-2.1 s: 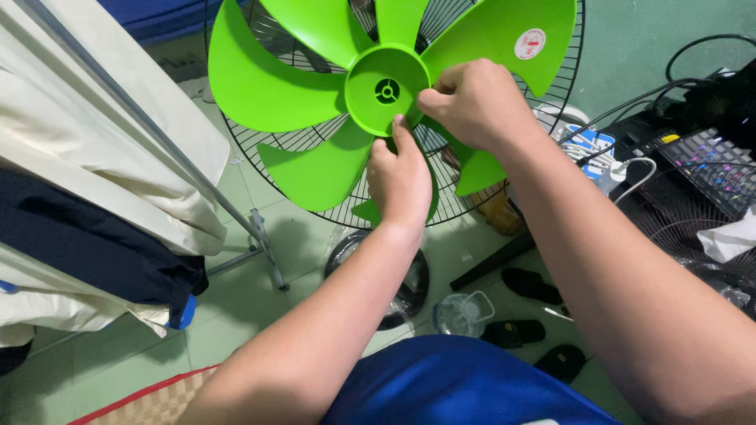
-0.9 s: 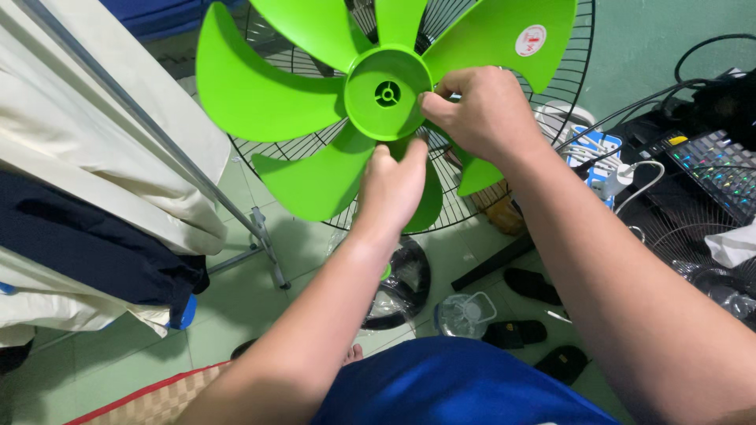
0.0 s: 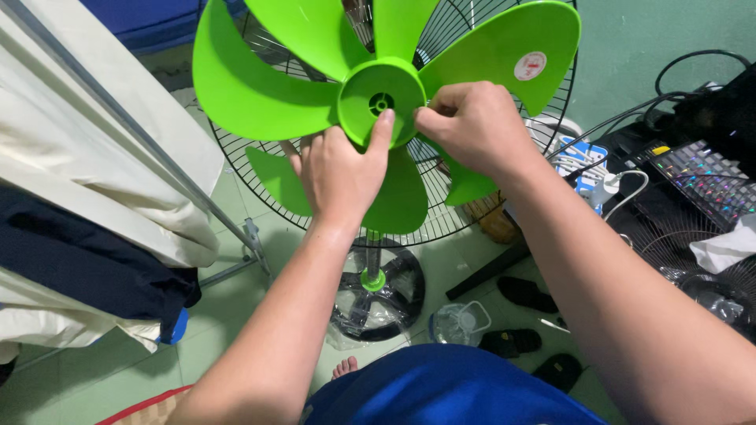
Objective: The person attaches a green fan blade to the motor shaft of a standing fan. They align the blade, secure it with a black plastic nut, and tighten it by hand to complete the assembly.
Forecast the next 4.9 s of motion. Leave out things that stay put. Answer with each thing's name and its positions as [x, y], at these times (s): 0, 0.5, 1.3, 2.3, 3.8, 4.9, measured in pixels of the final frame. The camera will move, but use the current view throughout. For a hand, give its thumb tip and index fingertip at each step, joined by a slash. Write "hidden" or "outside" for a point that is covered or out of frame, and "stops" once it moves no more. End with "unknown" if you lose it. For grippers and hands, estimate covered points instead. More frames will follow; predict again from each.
green fan blade: [382, 104] [382, 116] [387, 106] [388, 105] [391, 97] [380, 134]
left hand: [388, 121]/[356, 129] [385, 124]/[361, 134] [390, 106]/[368, 119] [392, 117]/[376, 133] [385, 132]/[358, 143] [360, 153]/[347, 169]
right hand: [420, 115]/[434, 116] [406, 127]/[436, 129] [410, 110]/[430, 109] [414, 109]/[445, 116] [444, 113]/[484, 134] [417, 153]/[452, 180]

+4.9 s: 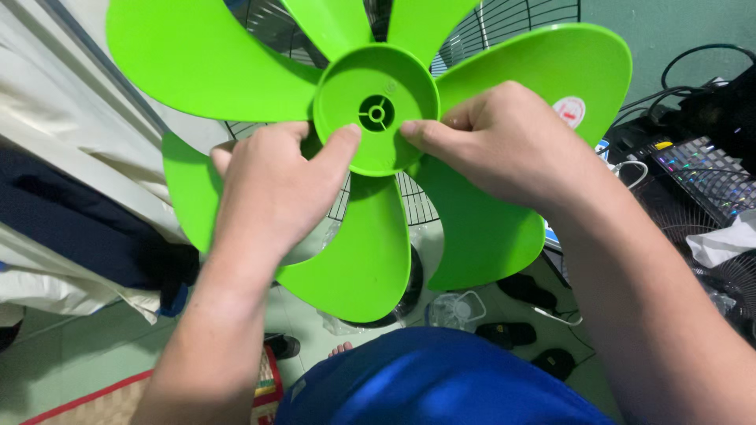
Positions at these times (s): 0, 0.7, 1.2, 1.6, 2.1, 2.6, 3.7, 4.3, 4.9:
green fan blade: [376, 113] [368, 124] [379, 122] [382, 125] [378, 123] [379, 118] [295, 134] [260, 148] [255, 146]
left hand: [354, 132]/[343, 150] [352, 144]/[338, 156] [367, 145]/[347, 152] [369, 145]/[350, 147] [375, 147]/[346, 160] [371, 141]/[351, 150] [290, 150]/[226, 144] [228, 182]/[242, 131] [240, 166]/[247, 127]
right hand: [412, 133]/[447, 163] [396, 137]/[443, 167] [392, 129]/[458, 170] [399, 122]/[456, 167] [394, 131]/[459, 168] [396, 121]/[457, 154] [336, 168]/[346, 132] [328, 186]/[324, 121] [407, 164]/[391, 157]

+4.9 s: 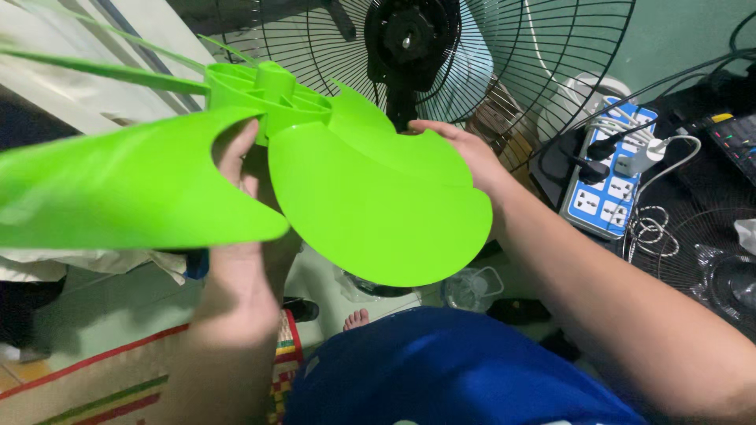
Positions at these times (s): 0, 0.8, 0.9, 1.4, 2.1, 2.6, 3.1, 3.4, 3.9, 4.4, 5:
green fan blade: [267, 109] [282, 110] [269, 109] [214, 103] [231, 104] [236, 103] [190, 72] [197, 87] [274, 109] [296, 121] [321, 110]
left hand: [249, 127]/[258, 87] [245, 166]/[249, 130] [225, 179]/[229, 145] [187, 226]/[190, 194] [203, 218]/[206, 189] [199, 205]/[201, 175] [191, 159]/[197, 126] [206, 131]/[211, 90] [293, 142]/[256, 68] [335, 171]/[306, 100] [270, 116]/[251, 139]
right hand: [424, 131]/[409, 123] [321, 154]/[320, 82] [304, 156]/[305, 80] [275, 186]/[264, 77] [277, 180]/[267, 77] [279, 179]/[270, 82] [257, 169]/[266, 64] [279, 129]/[266, 55] [371, 54]/[298, 73] [356, 121]/[325, 125] [365, 119]/[340, 128]

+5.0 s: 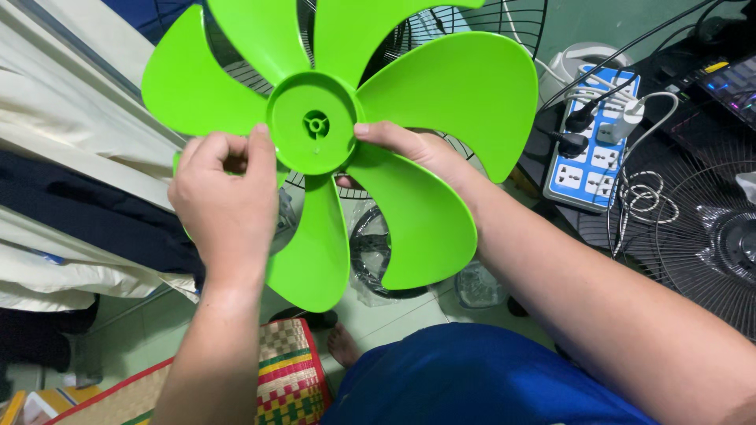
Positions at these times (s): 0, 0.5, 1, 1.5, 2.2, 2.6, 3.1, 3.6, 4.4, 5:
green fan blade: [315, 124] [306, 136] [310, 128] [321, 104] [338, 116] [335, 116] [331, 118] [334, 118] [315, 110] [324, 111]
left hand: [267, 137]/[253, 161] [305, 148]/[288, 151] [309, 135]/[288, 145] [319, 114]/[290, 131] [322, 119]/[302, 148] [332, 124]/[308, 141] [329, 122]/[306, 145] [334, 136]/[309, 143] [300, 116]/[298, 146] [312, 115]/[310, 149]
right hand: [359, 128]/[337, 139] [356, 142]/[342, 154] [392, 115]/[361, 126] [413, 93]/[381, 98] [423, 104]/[390, 113] [421, 107]/[395, 113] [413, 110]/[385, 119] [400, 112]/[383, 125] [481, 43]/[435, 74] [477, 46]/[436, 61]

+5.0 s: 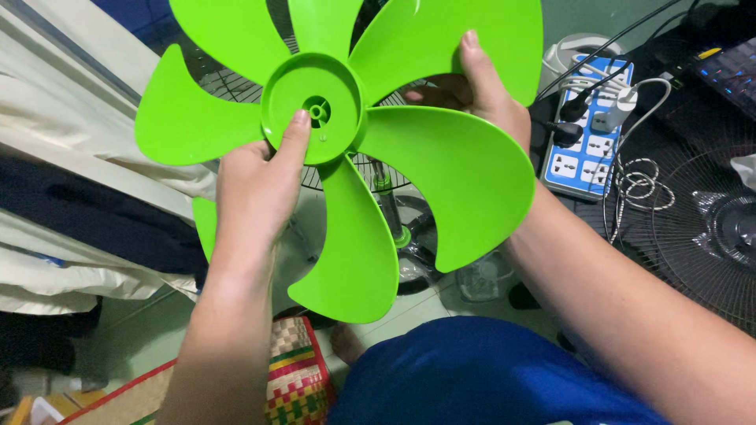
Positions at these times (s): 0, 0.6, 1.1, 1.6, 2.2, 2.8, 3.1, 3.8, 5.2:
green fan blade: [315, 111] [339, 112] [303, 126] [313, 172] [323, 170] [351, 173] [311, 149] [299, 153] [307, 174]
left hand: [303, 115]/[303, 149] [321, 119]/[309, 181] [287, 132]/[292, 166] [295, 173]/[277, 176] [301, 168]/[280, 174] [332, 169]/[303, 168] [292, 146]/[269, 154] [286, 151]/[252, 162] [289, 172]/[254, 189]
right hand: [466, 41]/[426, 57] [434, 58]/[416, 73] [483, 49]/[440, 58] [415, 157]/[416, 148] [405, 187]/[421, 176] [405, 197]/[421, 181] [440, 169]/[454, 167] [442, 168]/[464, 159] [467, 91]/[470, 86]

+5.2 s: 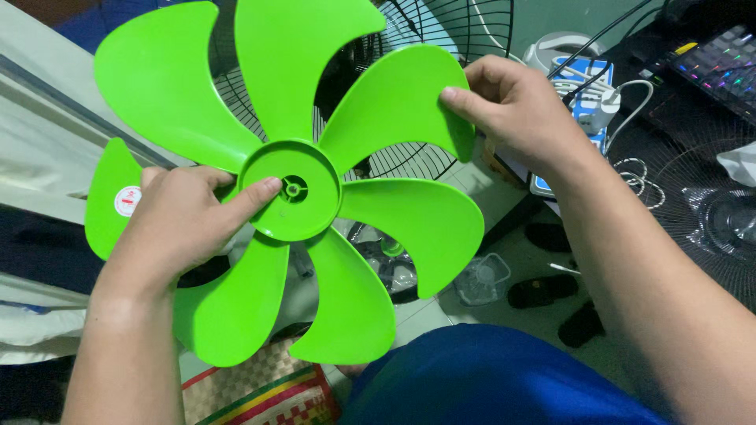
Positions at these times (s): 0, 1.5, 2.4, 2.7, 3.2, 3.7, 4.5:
green fan blade: [292, 190] [348, 234] [278, 96] [290, 94] [196, 98] [223, 104] [192, 100]
left hand: [273, 189]/[240, 207] [341, 228]/[316, 220] [262, 102]/[253, 129] [269, 104]/[260, 124] [175, 102]/[182, 158] [211, 116]/[217, 147] [187, 121]/[217, 172]
right hand: [447, 99]/[450, 94] [411, 55]/[429, 59] [407, 46]/[405, 81] [370, 133]/[410, 132] [397, 124]/[403, 102] [417, 180]/[418, 183] [409, 182]/[429, 207]

